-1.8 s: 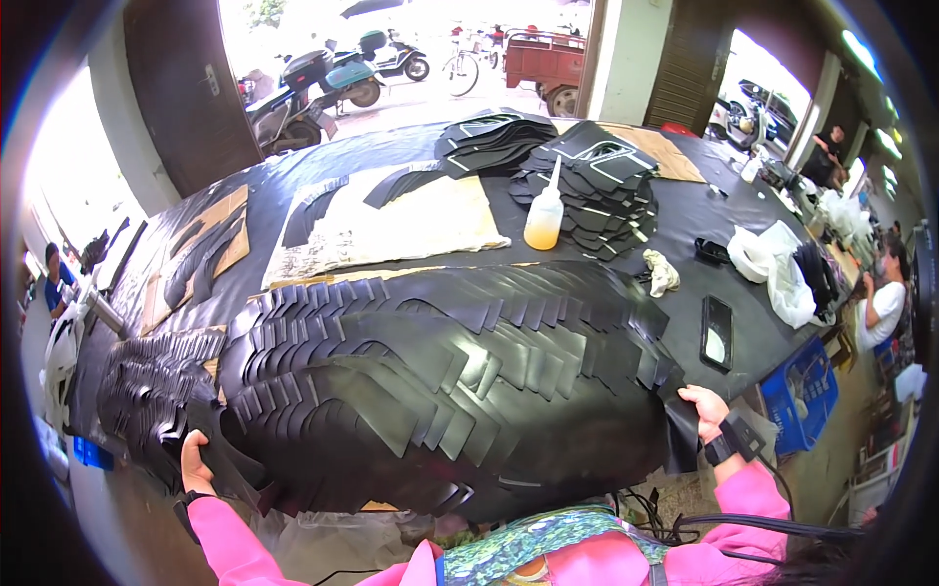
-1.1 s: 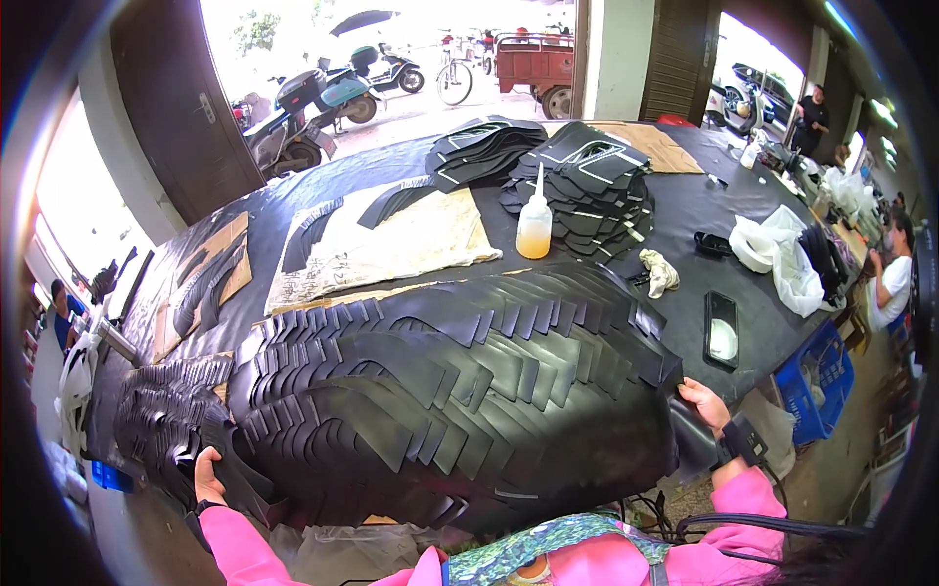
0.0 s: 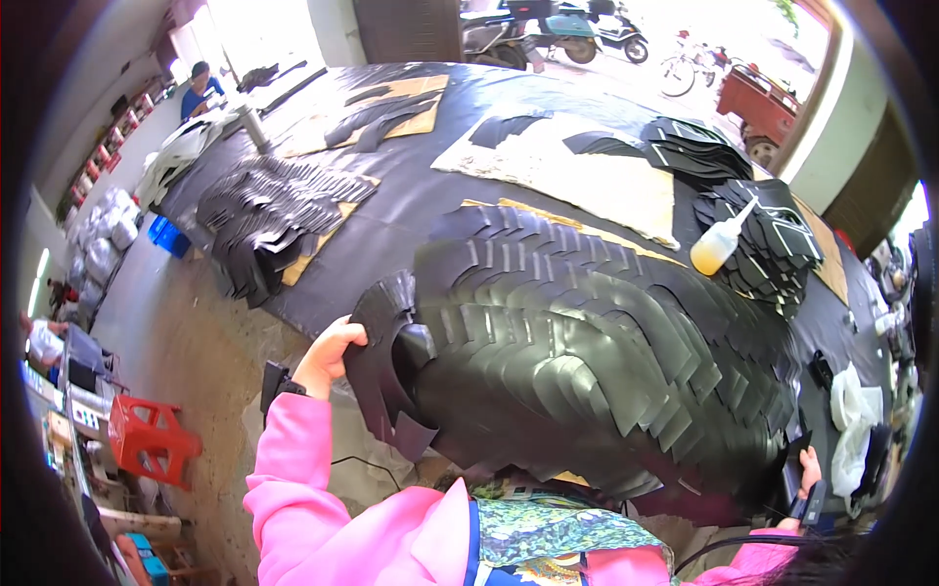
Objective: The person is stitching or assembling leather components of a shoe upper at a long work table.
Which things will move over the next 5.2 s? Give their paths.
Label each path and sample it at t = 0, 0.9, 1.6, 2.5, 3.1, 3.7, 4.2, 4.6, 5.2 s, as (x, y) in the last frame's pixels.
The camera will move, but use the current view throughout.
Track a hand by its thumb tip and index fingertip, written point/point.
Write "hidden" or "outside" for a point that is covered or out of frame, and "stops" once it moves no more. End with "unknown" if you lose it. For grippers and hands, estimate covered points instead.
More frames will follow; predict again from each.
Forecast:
cardboard sheet with rows of black leather pieces: (602, 359) (567, 323) stops
stack of black leather pieces: (381, 359) (389, 365) (433, 484) (538, 426) (543, 428) (548, 428) (474, 399) (509, 392) (505, 395)
curved black leather piece: hidden hidden (657, 379) (602, 378) (591, 378) (587, 370) (588, 368) hidden hidden
left hand: (363, 340)/(380, 325) (371, 346)/(385, 319) (380, 487)/(405, 471) (523, 425)/(528, 419) (529, 417)/(533, 411) (530, 420)/(534, 414) (426, 431)/(459, 389) (519, 417)/(533, 362) (527, 412)/(538, 369)
right hand: (802, 452)/(799, 445) (489, 408)/(459, 379) (652, 330)/(648, 316) (575, 351)/(576, 340) (574, 348)/(581, 337) (570, 341)/(579, 332) (570, 348)/(560, 325) (532, 454)/(533, 403) (550, 430)/(536, 412)

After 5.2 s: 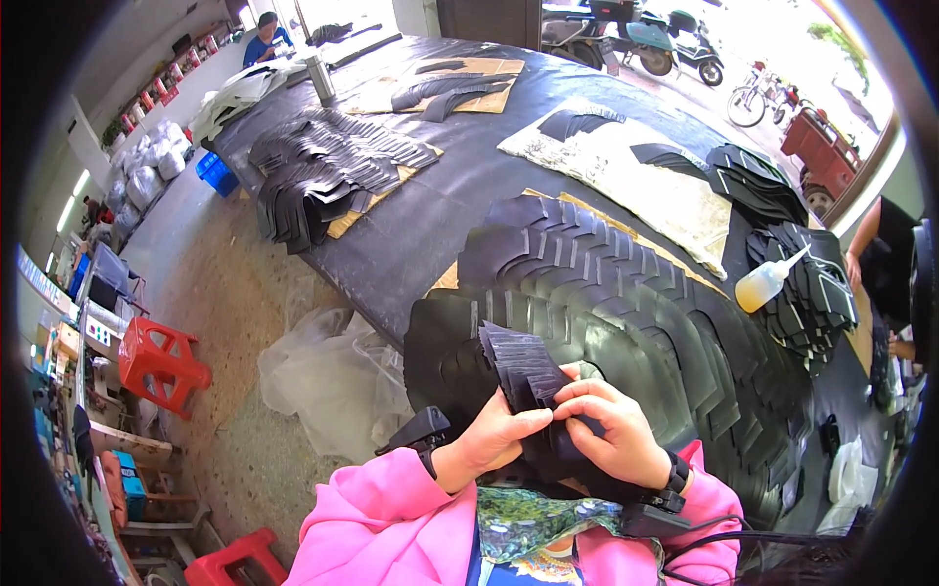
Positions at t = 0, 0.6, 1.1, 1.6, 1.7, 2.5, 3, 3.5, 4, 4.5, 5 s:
stack of black leather pieces: (531, 388) (528, 383) (544, 430) (583, 420) (571, 417) (578, 413) (562, 398) (527, 393) (524, 389) (544, 448) (566, 412)
curved black leather piece: hidden hidden (643, 394) (615, 366) (603, 364) (602, 362) (602, 367) hidden hidden hidden hidden
curved black leather piece: hidden hidden hidden hidden hidden hidden hidden hidden hidden (612, 364) (593, 358)
left hand: (550, 410)/(569, 369) (552, 419)/(562, 372) (512, 448)/(544, 437) (557, 439)/(575, 423) (548, 432)/(559, 415) (557, 415)/(562, 405) (531, 410)/(557, 382) (508, 406)/(542, 373) (530, 419)/(531, 369) (521, 450)/(557, 427) (533, 414)/(559, 394)
right hand: (567, 433)/(559, 412) (561, 423)/(569, 416) (639, 350)/(644, 335) (600, 331)/(601, 315) (586, 332)/(586, 315) (588, 335)/(592, 313) (586, 341)/(575, 317) (521, 449)/(541, 412) (551, 419)/(552, 406) (600, 322)/(604, 318) (576, 326)/(580, 316)

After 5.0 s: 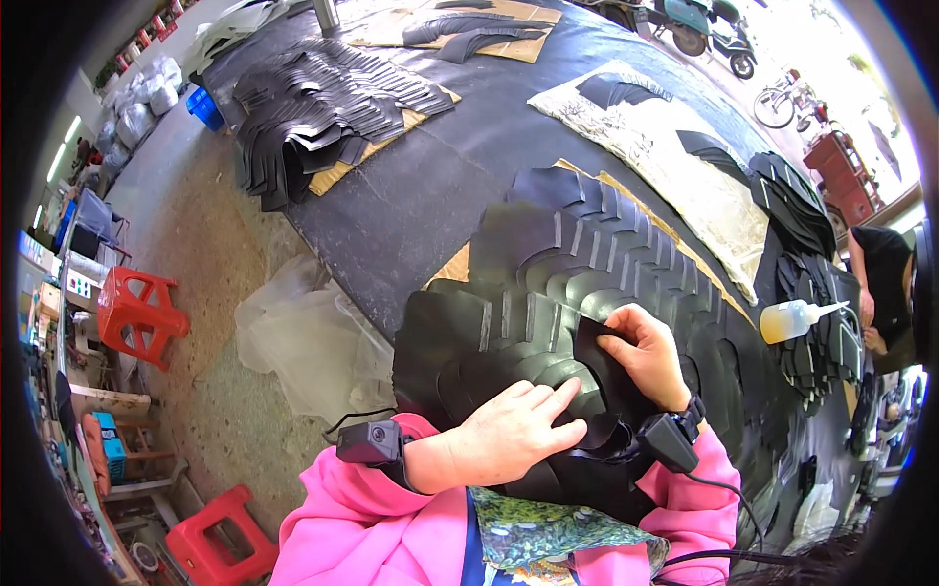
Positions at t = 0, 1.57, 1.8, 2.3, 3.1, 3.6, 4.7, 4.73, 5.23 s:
stack of black leather pieces: (580, 447) (576, 429) (552, 398) (523, 389) (513, 378) (511, 380) (569, 425) stops
curved black leather piece: hidden hidden hidden hidden hidden (576, 426) (597, 374) (597, 375) (589, 367)
left hand: (542, 443)/(574, 425) (541, 426)/(568, 406) (533, 422)/(544, 376) (513, 419)/(544, 388) (514, 417)/(540, 373) (506, 415)/(523, 372) (527, 425)/(567, 406) stops
right hand: (600, 340)/(606, 329) (594, 329)/(592, 321) (598, 338)/(585, 322) (531, 452)/(542, 425) (547, 428)/(540, 424) (601, 379)/(598, 368) (593, 338)/(601, 334) stops

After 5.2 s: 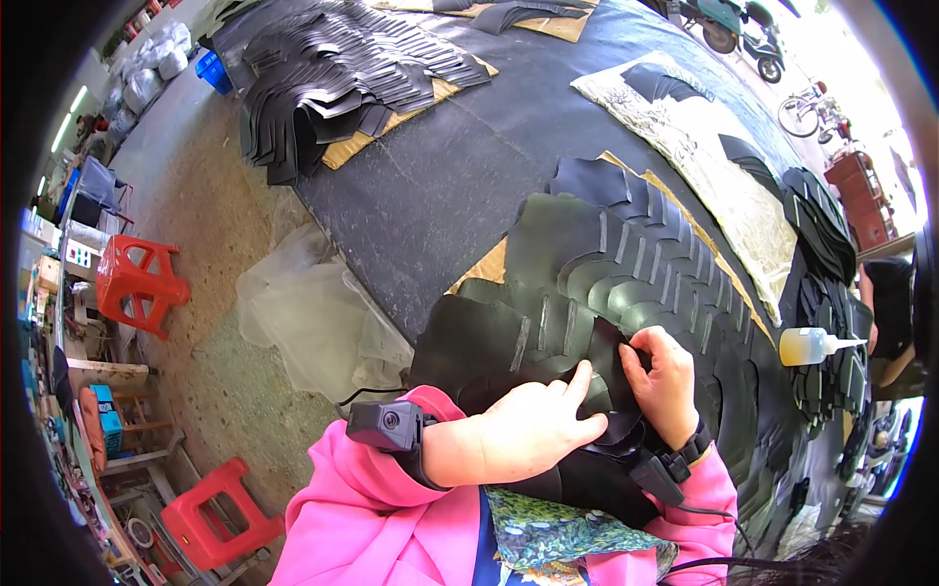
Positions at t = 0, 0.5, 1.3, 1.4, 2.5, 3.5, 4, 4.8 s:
stack of black leather pieces: (599, 437) (600, 433) (521, 426) (520, 427) (574, 444) (575, 429) (577, 424) (558, 400)
curved black leather piece: hidden hidden hidden hidden (618, 373) (612, 374) (602, 370) (613, 393)
left hand: (558, 435)/(598, 416) (550, 429)/(592, 409) (513, 457)/(549, 420) (514, 459)/(546, 419) (530, 451)/(570, 437) (535, 428)/(574, 410) (535, 424)/(576, 408) (530, 419)/(546, 383)
right hand: (623, 349)/(635, 348) (621, 346)/(618, 328) (540, 493)/(547, 467) (543, 495)/(546, 469) (604, 334)/(608, 323) (599, 340)/(604, 327) (602, 329)/(613, 324) (604, 334)/(586, 309)

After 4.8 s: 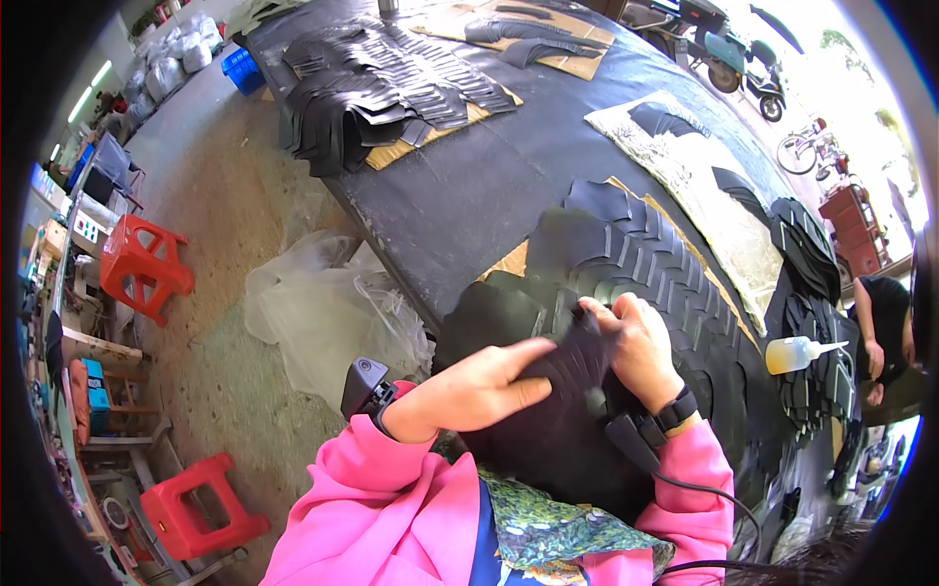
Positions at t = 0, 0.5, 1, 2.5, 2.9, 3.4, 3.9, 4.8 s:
stack of black leather pieces: (569, 374) (530, 377) (528, 385) (549, 394) (551, 390) (549, 392) (510, 368) (510, 402)
curved black leather piece: hidden hidden hidden (594, 361) (588, 357) (586, 356) (575, 387) hidden
left hand: (545, 388)/(558, 360) (513, 385)/(551, 375) (539, 428)/(542, 360) (524, 407)/(530, 389) (533, 401)/(533, 385) (532, 397)/(534, 381) (499, 382)/(519, 349) (510, 443)/(525, 404)
right hand: (606, 329)/(591, 305) (539, 432)/(561, 399) (562, 435)/(559, 413) (587, 331)/(591, 317) (589, 322)/(597, 314) (587, 322)/(574, 296) (599, 351)/(598, 328) (514, 456)/(535, 429)

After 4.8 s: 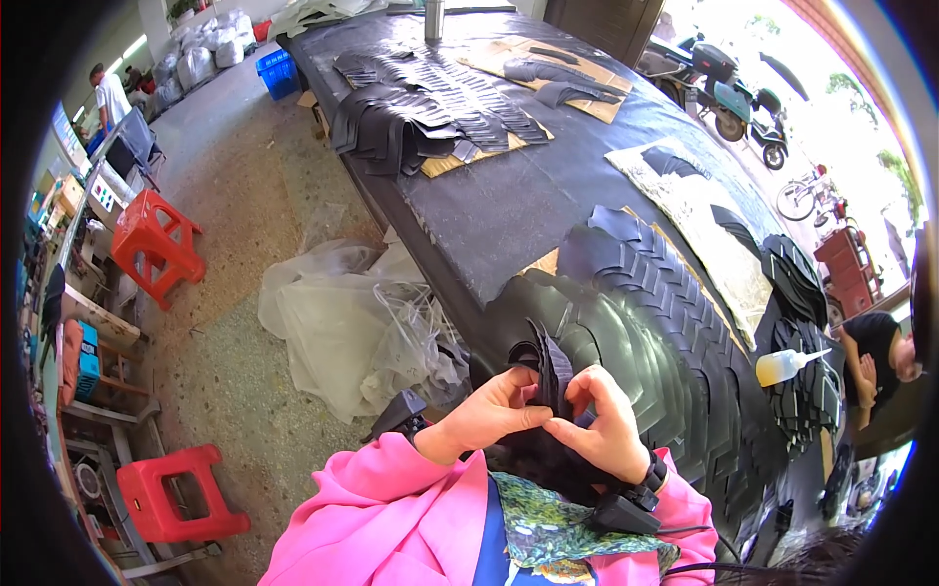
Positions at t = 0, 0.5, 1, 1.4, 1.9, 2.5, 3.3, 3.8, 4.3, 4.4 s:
stack of black leather pieces: (546, 374) (538, 363) (539, 381) (541, 383) (541, 385) (546, 382) (549, 378) (545, 381) (520, 422) (501, 422)
curved black leather piece: hidden hidden (597, 374) (588, 382) (587, 380) (586, 380) (580, 374) (584, 375) (579, 376) (576, 378)
left hand: (544, 410)/(556, 379) (550, 393)/(553, 358) (514, 392)/(534, 370) (510, 392)/(543, 384) (513, 392)/(542, 384) (514, 388)/(541, 380) (522, 389)/(538, 378) (528, 388)/(541, 375) (503, 433)/(519, 407) (483, 432)/(498, 407)
right hand: (548, 421)/(567, 396) (553, 402)/(558, 393) (594, 342)/(597, 330) (583, 351)/(589, 341) (583, 347)/(590, 338) (581, 348)/(587, 340) (580, 340)/(595, 344) (577, 331)/(584, 320) (585, 342)/(580, 306) (586, 356)/(587, 315)

